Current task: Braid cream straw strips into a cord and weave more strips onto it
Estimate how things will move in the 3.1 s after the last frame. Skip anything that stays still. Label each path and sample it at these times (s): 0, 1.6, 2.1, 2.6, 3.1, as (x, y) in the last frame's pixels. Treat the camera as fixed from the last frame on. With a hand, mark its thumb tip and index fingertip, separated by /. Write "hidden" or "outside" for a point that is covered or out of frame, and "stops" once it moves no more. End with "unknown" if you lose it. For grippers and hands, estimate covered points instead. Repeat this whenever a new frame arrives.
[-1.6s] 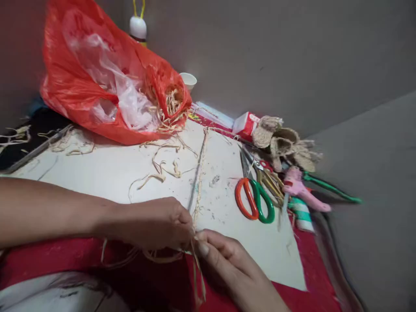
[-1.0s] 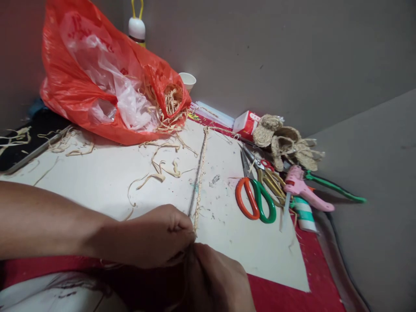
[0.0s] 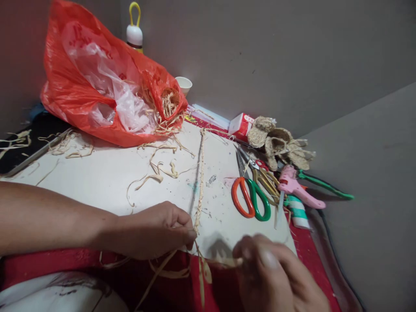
cream braided straw cord with loose strips: (199, 205) (198, 202) (198, 202) (198, 209) (203, 218)
left hand: (202, 237)/(182, 245) (197, 251)/(189, 258) unknown

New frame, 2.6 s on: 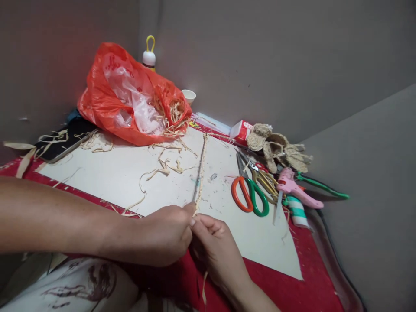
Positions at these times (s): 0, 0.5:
left hand: (190, 233)/(198, 222) (187, 207)/(192, 197)
right hand: (189, 216)/(196, 241) (196, 216)/(191, 228)

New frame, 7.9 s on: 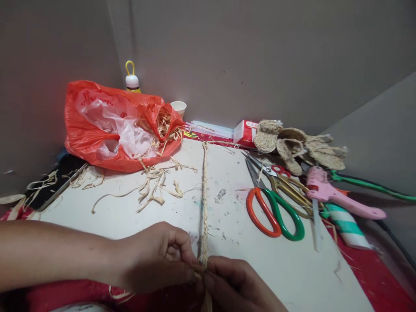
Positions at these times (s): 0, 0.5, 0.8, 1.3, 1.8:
left hand: (202, 281)/(190, 270) (182, 273)/(176, 281) (181, 272)/(178, 282) (193, 269)/(189, 282) (197, 276)/(202, 280)

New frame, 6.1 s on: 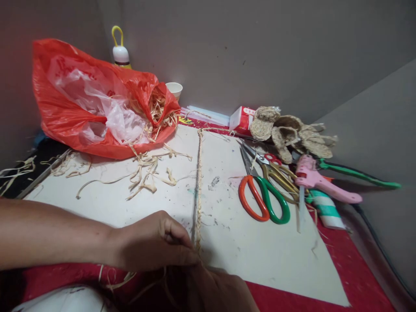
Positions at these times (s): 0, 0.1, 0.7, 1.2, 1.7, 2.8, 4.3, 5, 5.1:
cream braided straw cord with loose strips: (199, 211) (199, 211) (192, 213) (189, 217) (192, 216) (190, 216) (186, 214) (186, 212) (181, 213)
left hand: (200, 261)/(194, 270) (200, 264)/(193, 269) (200, 261)/(185, 265) (195, 266)/(182, 263) (192, 266)/(182, 265) (170, 272)/(170, 279) (177, 258)/(169, 278) (185, 260)/(165, 266) (181, 259)/(164, 264)

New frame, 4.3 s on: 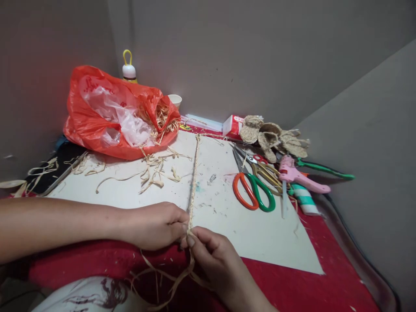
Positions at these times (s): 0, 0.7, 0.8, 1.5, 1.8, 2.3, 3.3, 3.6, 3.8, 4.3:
cream braided straw cord with loose strips: (192, 199) (192, 199) (188, 200) (192, 206) (190, 209) (188, 216) (193, 202) stops
left hand: (188, 231)/(183, 247) (194, 234)/(178, 239) (191, 234)/(178, 239) (195, 240)/(181, 249) (194, 250)/(181, 249) (195, 250)/(180, 250) (183, 239)/(177, 248) (182, 243)/(183, 260) (185, 248)/(186, 261) (184, 257)/(192, 256)
right hand: (185, 233)/(186, 250) (189, 239)/(187, 252) (192, 238)/(191, 253) (191, 249)/(188, 259) (187, 256)/(183, 253) outside (188, 234)/(195, 262) (186, 233)/(186, 258) (184, 233)/(190, 262) (184, 236)/(188, 258)

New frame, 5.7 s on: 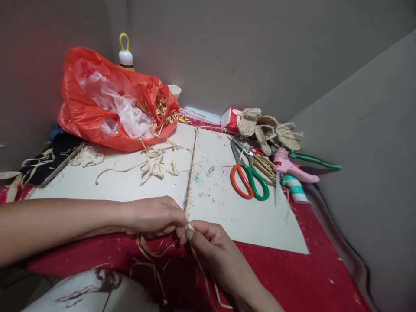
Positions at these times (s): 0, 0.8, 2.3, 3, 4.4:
left hand: (185, 225)/(181, 243) (186, 226)/(172, 233) (197, 232)/(188, 244) (192, 233)/(184, 244) (186, 215)/(170, 224)
right hand: (184, 228)/(180, 245) (190, 227)/(196, 249) (248, 252)/(230, 252) (185, 220)/(188, 244) (188, 219)/(198, 245)

